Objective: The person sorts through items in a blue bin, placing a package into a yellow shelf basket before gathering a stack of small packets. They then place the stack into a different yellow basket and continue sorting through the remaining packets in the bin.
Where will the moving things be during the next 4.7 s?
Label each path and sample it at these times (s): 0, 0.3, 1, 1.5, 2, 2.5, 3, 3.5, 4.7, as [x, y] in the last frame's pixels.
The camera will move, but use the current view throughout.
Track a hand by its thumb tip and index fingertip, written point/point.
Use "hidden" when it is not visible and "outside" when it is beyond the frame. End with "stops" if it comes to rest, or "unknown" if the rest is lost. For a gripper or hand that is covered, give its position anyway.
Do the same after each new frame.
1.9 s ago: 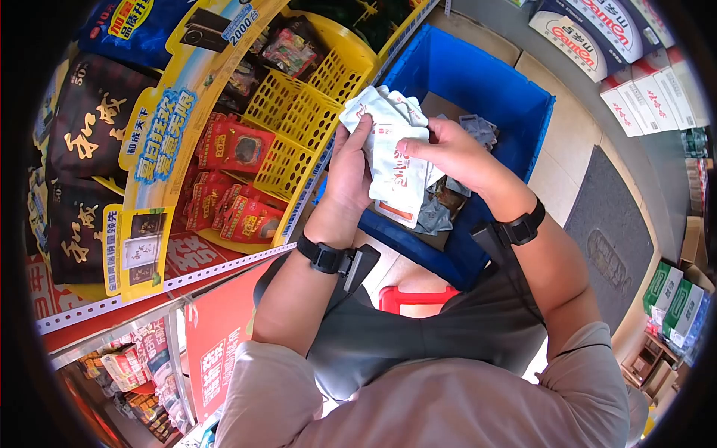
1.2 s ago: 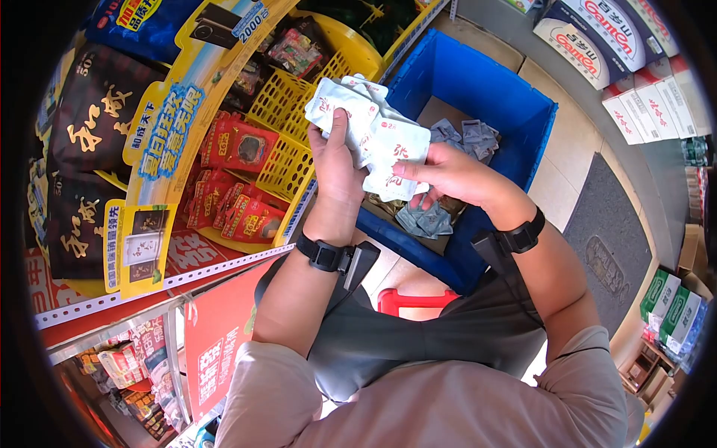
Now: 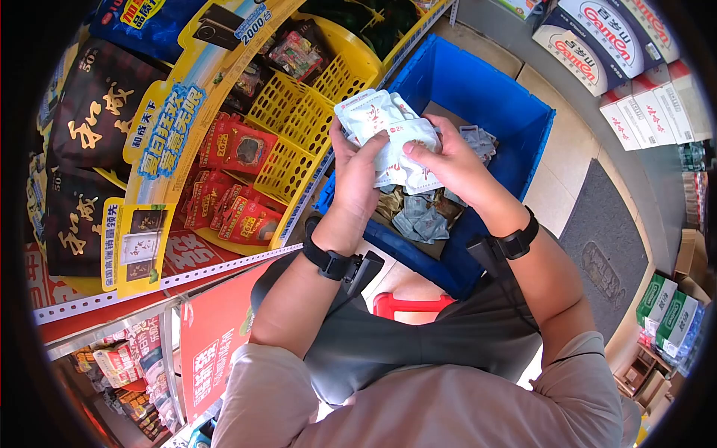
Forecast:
stack of white snack packets: [388, 138] [390, 134] [392, 128] [395, 129] [393, 129] [389, 119] [394, 123] [407, 125] [415, 132]
left hand: [383, 130]/[352, 111] [353, 119]/[367, 107] [364, 114]/[393, 111] [364, 124]/[394, 112] [365, 125]/[391, 109] [344, 117]/[376, 98] [359, 117]/[390, 104] [365, 115]/[406, 111] [414, 156]/[423, 137]
right hand: [405, 146]/[417, 121] [407, 138]/[415, 125] [404, 139]/[415, 134] [410, 137]/[418, 116] [414, 138]/[419, 116] [422, 128]/[424, 111] [413, 134]/[417, 116] [426, 131]/[431, 107] [426, 128]/[432, 105]

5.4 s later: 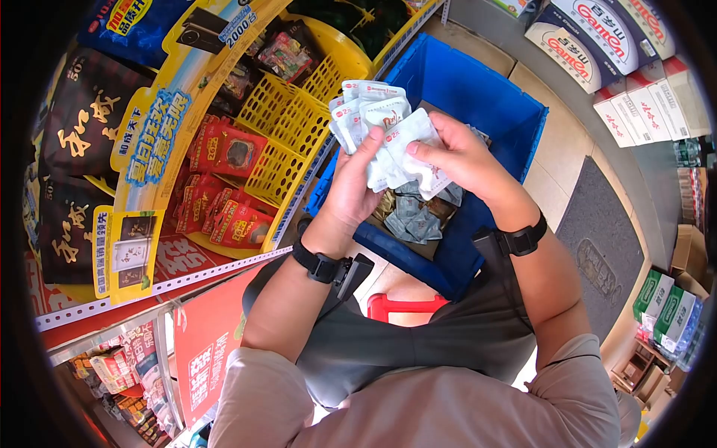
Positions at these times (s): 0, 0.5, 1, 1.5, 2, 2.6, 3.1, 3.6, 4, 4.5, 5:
stack of white snack packets: [388, 134] [395, 134] [389, 131] [376, 138] [370, 152] [378, 159] [271, 164] [271, 179] [269, 186] [272, 185] [274, 182]
left hand: [370, 126]/[386, 114] [363, 129]/[388, 126] [383, 138]/[381, 131] [325, 124]/[383, 124] [335, 125]/[379, 131] [348, 131]/[376, 141] [299, 206]/[271, 172] [265, 202]/[259, 190] [266, 200]/[263, 191] [270, 202]/[269, 194] [276, 201]/[276, 193]
right hand: [409, 147]/[404, 130] [395, 135]/[389, 125] [394, 136]/[405, 116] [385, 170]/[394, 120] [375, 181]/[382, 127] [378, 185]/[385, 143] [280, 184]/[271, 157] [275, 195]/[282, 165] [276, 198]/[278, 171] [281, 196]/[277, 163] [285, 187]/[287, 168]

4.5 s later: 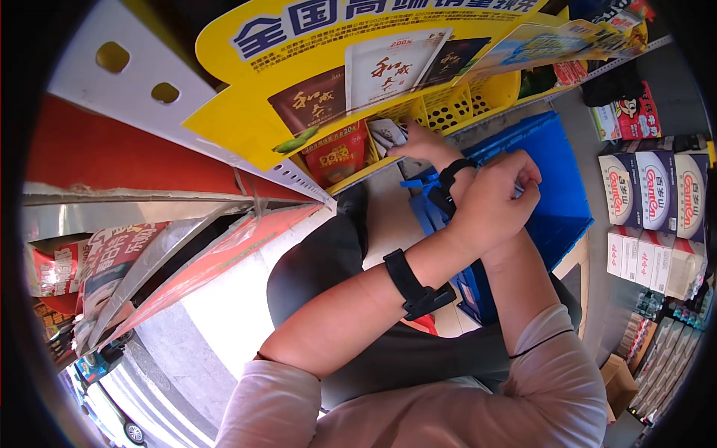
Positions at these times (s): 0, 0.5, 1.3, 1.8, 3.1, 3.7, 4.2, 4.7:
left hand: [534, 187]/[534, 180] [532, 189]/[535, 183] [534, 190]/[538, 184] [535, 192]/[537, 188] [535, 205]/[536, 200] stops
right hand: [394, 152]/[403, 119] [403, 146]/[409, 130] [391, 132]/[396, 120] [397, 131]/[403, 122] [396, 131]/[403, 110] [395, 130]/[398, 126] [383, 126]/[398, 127] [380, 120]/[388, 121]

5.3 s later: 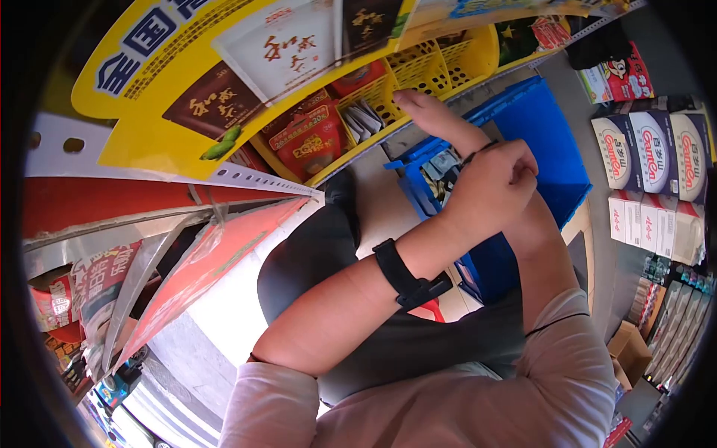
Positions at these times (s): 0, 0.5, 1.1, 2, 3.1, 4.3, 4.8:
stack of white snack packets: hidden hidden hidden [540, 227] [538, 204] [549, 179] [539, 180]
left hand: [524, 175]/[530, 170] [517, 172]/[517, 167] [503, 173]/[499, 168] [559, 214]/[553, 193] [548, 174]/[544, 162] [562, 147]/[558, 131] [539, 135]/[537, 137]
right hand: [396, 99]/[394, 95] [487, 186]/[489, 179] [458, 196]/[462, 176] [545, 229]/[545, 197] [558, 187]/[544, 171] [554, 192]/[550, 157] [540, 217]/[550, 172]

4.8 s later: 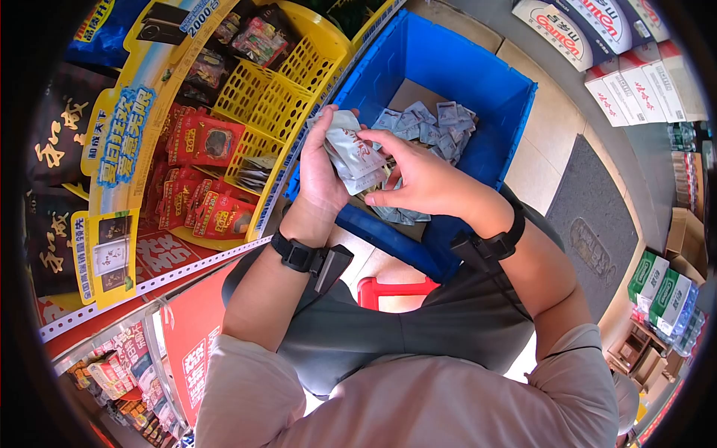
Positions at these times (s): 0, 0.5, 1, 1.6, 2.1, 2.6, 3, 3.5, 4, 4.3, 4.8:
stack of white snack packets: [354, 153] [360, 145] [321, 140] [304, 145] [310, 154] [346, 153] [369, 162] [375, 177] [362, 163] stops
left hand: [322, 110]/[339, 107] [349, 110]/[358, 110] [325, 118]/[325, 118] [313, 130]/[303, 116] [323, 142]/[307, 118] [340, 129]/[343, 106] [354, 115]/[387, 122] [367, 125]/[403, 135] [342, 117]/[374, 127] [363, 120]/[380, 129] [365, 130]/[382, 135]
right hand: [369, 197]/[363, 135] [372, 184]/[379, 140] [398, 155]/[394, 134] [394, 198]/[391, 188] [392, 181]/[390, 161] [377, 154]/[371, 133] [377, 169]/[371, 109] [379, 168]/[372, 104] [370, 201]/[385, 159] [368, 200]/[362, 126] [371, 202]/[363, 133]

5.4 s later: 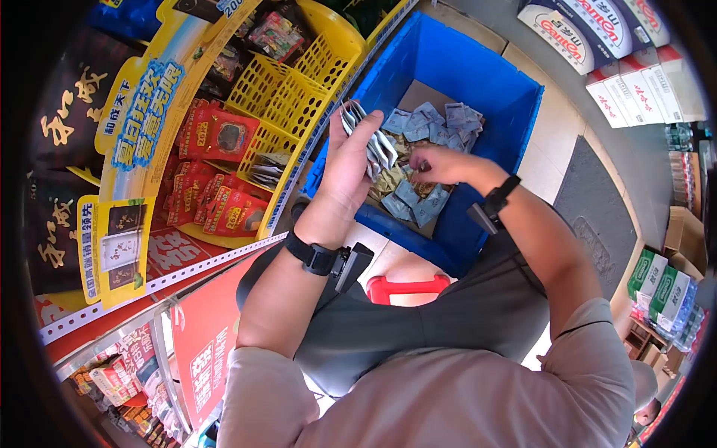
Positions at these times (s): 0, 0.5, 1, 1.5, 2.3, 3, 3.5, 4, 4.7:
stack of white snack packets: [369, 138] [343, 134] [338, 142] [355, 137] [415, 141] [400, 144] [406, 153] [410, 177] [379, 163]
left hand: [378, 112]/[361, 102] [351, 112]/[335, 106] [345, 120]/[332, 111] [359, 112]/[347, 102] [432, 126]/[414, 90] [388, 104]/[412, 107] [415, 138]/[432, 134] [433, 176]/[416, 122] [369, 162]/[366, 139]
right hand: [416, 181]/[414, 166] [420, 204]/[415, 201] [400, 191]/[400, 179] [425, 100]/[418, 94] [429, 109]/[427, 96] [399, 174]/[404, 105] [434, 167]/[414, 91] [428, 212]/[410, 150] [381, 174]/[383, 135]

